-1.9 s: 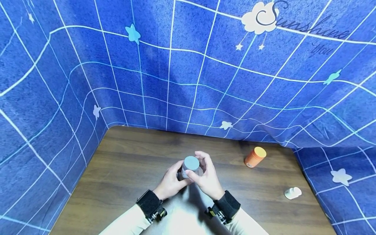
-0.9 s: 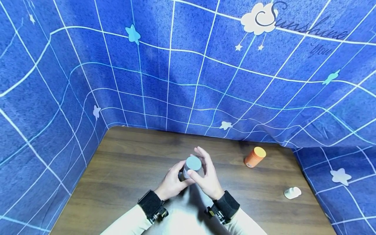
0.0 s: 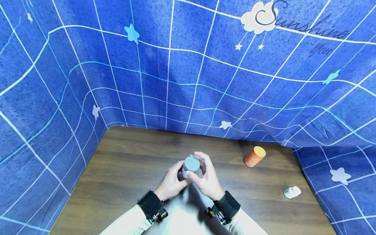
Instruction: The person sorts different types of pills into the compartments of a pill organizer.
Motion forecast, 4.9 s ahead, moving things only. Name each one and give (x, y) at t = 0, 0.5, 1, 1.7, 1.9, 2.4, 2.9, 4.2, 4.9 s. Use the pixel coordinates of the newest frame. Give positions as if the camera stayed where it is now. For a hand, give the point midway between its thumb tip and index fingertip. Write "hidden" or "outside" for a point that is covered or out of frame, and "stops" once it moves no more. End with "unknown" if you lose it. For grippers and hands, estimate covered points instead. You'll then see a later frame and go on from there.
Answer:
large gray pill bottle: (189, 169) (191, 169) (208, 165) (255, 168) stops
gray-blue bottle cap: (192, 164) (194, 163) (213, 160) (261, 163) stops
left hand: (194, 170) (194, 170) (192, 172) (183, 178) (184, 179) (185, 180) (187, 179) stops
right hand: (193, 163) (193, 164) (213, 160) (260, 162) (262, 163) (261, 164) (239, 153) (202, 161) (197, 169)

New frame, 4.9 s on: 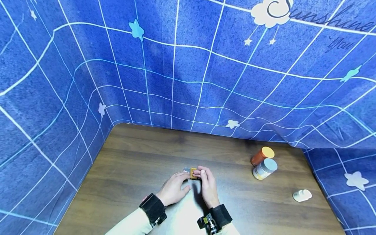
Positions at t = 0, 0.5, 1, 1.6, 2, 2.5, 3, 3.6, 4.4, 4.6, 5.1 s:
left hand: (193, 181) (193, 181) (193, 181) (193, 181) (196, 182) (195, 183) (195, 179) (188, 173) (190, 170) (189, 171) (187, 172)
right hand: (202, 169) (203, 169) (201, 169) (200, 168) (198, 168) (197, 173) (196, 174) (195, 171) (189, 177) (188, 176) (187, 171)

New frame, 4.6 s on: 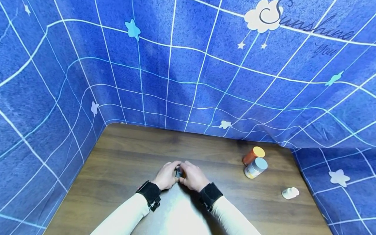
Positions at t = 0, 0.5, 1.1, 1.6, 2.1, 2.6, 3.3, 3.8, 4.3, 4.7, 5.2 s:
small white pill bottle: (289, 193) (289, 193) (289, 193) (289, 193) (289, 193) (289, 193) (289, 193) (287, 194) (294, 176) (267, 143) (203, 157)
small white bottle cap: (295, 191) (295, 191) (295, 191) (295, 191) (295, 191) (295, 191) (295, 191) (297, 182) (298, 173) (272, 141) (206, 155)
left hand: (183, 171) (181, 172) (181, 168) (181, 168) (182, 169) (178, 172) (177, 171) (178, 171) (178, 171) (179, 164) (192, 166)
right hand: (182, 176) (181, 171) (185, 163) (185, 163) (189, 158) (235, 152) (303, 175) (293, 188) (295, 172) (268, 139) (202, 153)

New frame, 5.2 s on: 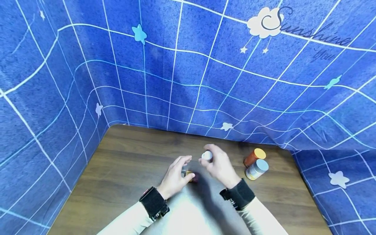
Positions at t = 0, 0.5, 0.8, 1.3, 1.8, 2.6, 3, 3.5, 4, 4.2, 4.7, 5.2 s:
small white pill bottle: (206, 157) (188, 173) (187, 173) (187, 172) (187, 172) (186, 171) stops
small white bottle cap: (209, 155) (190, 170) (189, 170) (189, 169) (189, 168) (188, 167) (188, 166) (187, 164) stops
left hand: (194, 166) (190, 174) (190, 173) (189, 174) (189, 173) (188, 172) (187, 170) stops
right hand: (205, 154) (187, 171) (188, 167) (189, 167) (187, 167) (188, 164) stops

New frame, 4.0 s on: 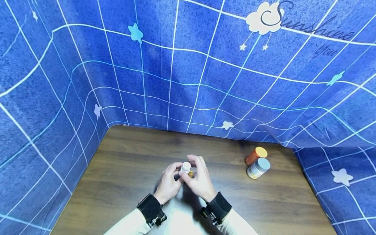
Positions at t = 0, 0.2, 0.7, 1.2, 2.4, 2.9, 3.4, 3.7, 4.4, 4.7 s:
small white bottle cap: (186, 166) (188, 166) (187, 165) (185, 165) (204, 161) (214, 162) (207, 165) (219, 166) (236, 174) (235, 174)
left hand: (186, 171) (187, 170) (187, 170) (186, 170) (188, 171) (188, 172) (193, 174) stops
right hand: (187, 164) (188, 163) (187, 163) (186, 163) (205, 162) (214, 162) (209, 166) (221, 165) (237, 173) (236, 173)

